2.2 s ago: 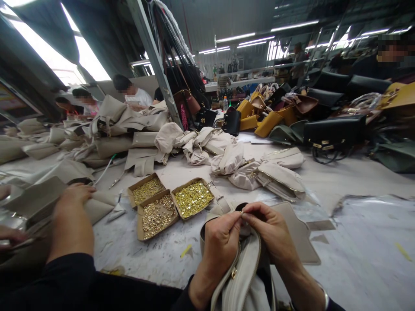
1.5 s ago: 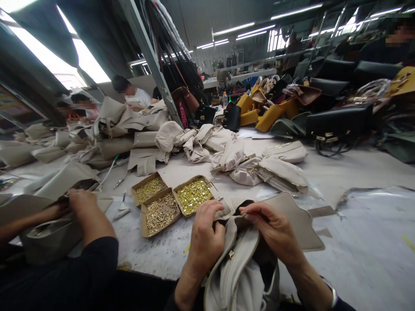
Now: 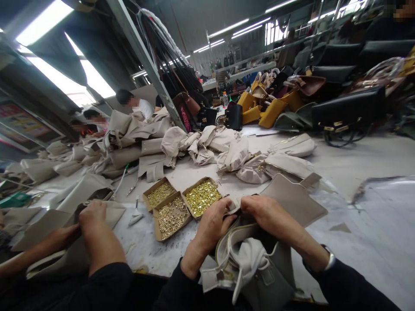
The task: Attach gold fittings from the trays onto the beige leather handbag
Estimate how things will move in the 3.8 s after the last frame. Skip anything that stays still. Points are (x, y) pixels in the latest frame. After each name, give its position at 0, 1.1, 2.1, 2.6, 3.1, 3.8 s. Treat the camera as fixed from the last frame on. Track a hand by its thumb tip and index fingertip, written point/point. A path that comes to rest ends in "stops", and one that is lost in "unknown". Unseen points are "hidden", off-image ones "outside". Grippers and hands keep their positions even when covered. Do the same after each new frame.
left hand: (230, 216)/(232, 205) (231, 197)/(231, 196) (233, 201)/(232, 200) stops
right hand: (248, 208)/(246, 214) (247, 205)/(243, 211) (239, 206)/(237, 209) stops

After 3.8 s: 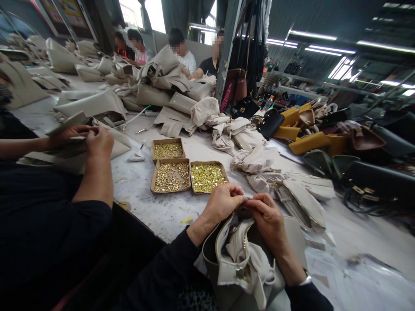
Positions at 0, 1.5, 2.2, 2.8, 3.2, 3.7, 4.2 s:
beige leather handbag: (246, 261) (246, 259) (250, 257) (245, 256) (244, 249) (247, 250) (234, 240)
left hand: (246, 199)/(245, 198) (237, 201)/(242, 195) (237, 198)/(234, 193) (232, 208)/(242, 206) (241, 213)/(244, 210) (239, 218)/(242, 214) (249, 231)/(247, 226)
right hand: (249, 205)/(244, 205) (248, 202)/(244, 197) (252, 209)/(255, 177) (250, 221)/(242, 232) (256, 202)/(253, 195) (255, 202)/(252, 202) (180, 182)/(177, 186)

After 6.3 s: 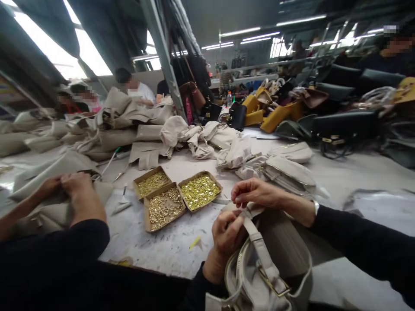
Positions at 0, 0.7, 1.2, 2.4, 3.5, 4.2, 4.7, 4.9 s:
beige leather handbag: (269, 259) (292, 266) (297, 268) (293, 273) (293, 274) (293, 272) (292, 275) (291, 275)
left hand: (244, 223)/(246, 219) (260, 226)/(266, 225) (263, 228)/(270, 227) (257, 230)/(259, 228) (261, 232)/(268, 231) (262, 229)/(265, 229) (263, 231)/(262, 233) (262, 230)/(261, 232)
right hand: (235, 204)/(235, 201) (260, 216)/(256, 216) (261, 217)/(259, 218) (259, 221)/(255, 222) (258, 224)/(265, 227) (265, 224)/(264, 225) (257, 224)/(264, 227) (255, 224)/(265, 227)

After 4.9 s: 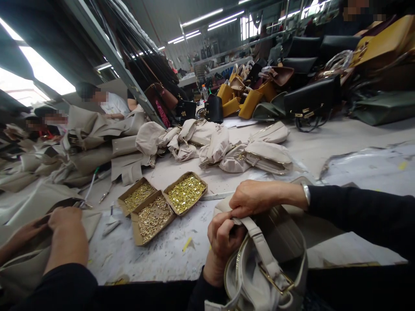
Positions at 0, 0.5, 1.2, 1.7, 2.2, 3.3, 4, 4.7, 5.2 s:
beige leather handbag: (266, 257) (259, 256) (246, 243) (238, 228) (248, 229) (237, 238) (242, 237) (238, 235) (240, 243)
left hand: (238, 222)/(235, 224) (227, 211)/(225, 209) (204, 209)/(211, 194) (211, 256)/(210, 242) (223, 244)/(219, 244) (217, 219)/(215, 219) (234, 203)/(239, 201) (241, 200)/(242, 200) (226, 212)/(232, 205)
right hand: (232, 216)/(243, 217) (231, 212)/(247, 208) (269, 234)/(265, 245) (244, 185)/(236, 186) (275, 199)/(264, 181) (273, 211)/(250, 194) (264, 249)/(256, 199) (269, 196)/(267, 199) (242, 190)/(246, 193)

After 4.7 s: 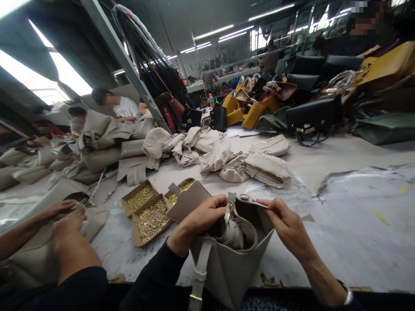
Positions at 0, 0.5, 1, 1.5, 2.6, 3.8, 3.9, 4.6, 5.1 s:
beige leather handbag: (230, 246) (232, 254) (221, 255) (221, 253) (241, 257) (255, 254) stops
left hand: (235, 212)/(237, 212) (220, 222)/(227, 216) (204, 223)/(210, 222) (208, 226)/(213, 222) (229, 218)/(233, 215) (257, 217)/(262, 215) stops
right hand: (263, 210)/(261, 212) (238, 201)/(242, 204) (210, 187)/(213, 192) (198, 196)/(200, 199) (217, 187)/(214, 188) (264, 214)/(260, 216) (264, 215)/(261, 217) (265, 213)/(264, 218) (264, 212)/(264, 218)

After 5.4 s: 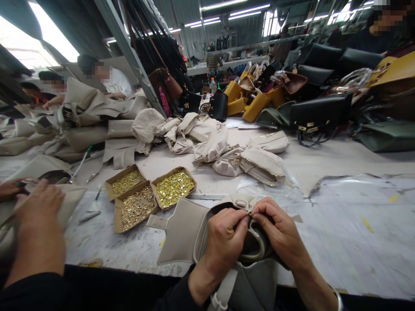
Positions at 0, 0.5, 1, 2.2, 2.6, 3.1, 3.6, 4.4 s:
beige leather handbag: (237, 255) (237, 258) (236, 261) (243, 264) (238, 268) (228, 264) stops
left hand: (248, 218)/(253, 218) (252, 229)/(260, 226) (233, 224)/(240, 216) (244, 207)/(248, 209) (233, 201)/(230, 201) (226, 209)/(227, 197) (223, 205)/(229, 193) (226, 194)/(229, 189)
right hand: (255, 212)/(254, 219) (258, 216)/(252, 214) (257, 225)/(247, 221) (261, 224)/(252, 226) (237, 222)/(232, 228) (237, 208)/(235, 209) (234, 206)/(233, 206) (225, 205)/(221, 205)

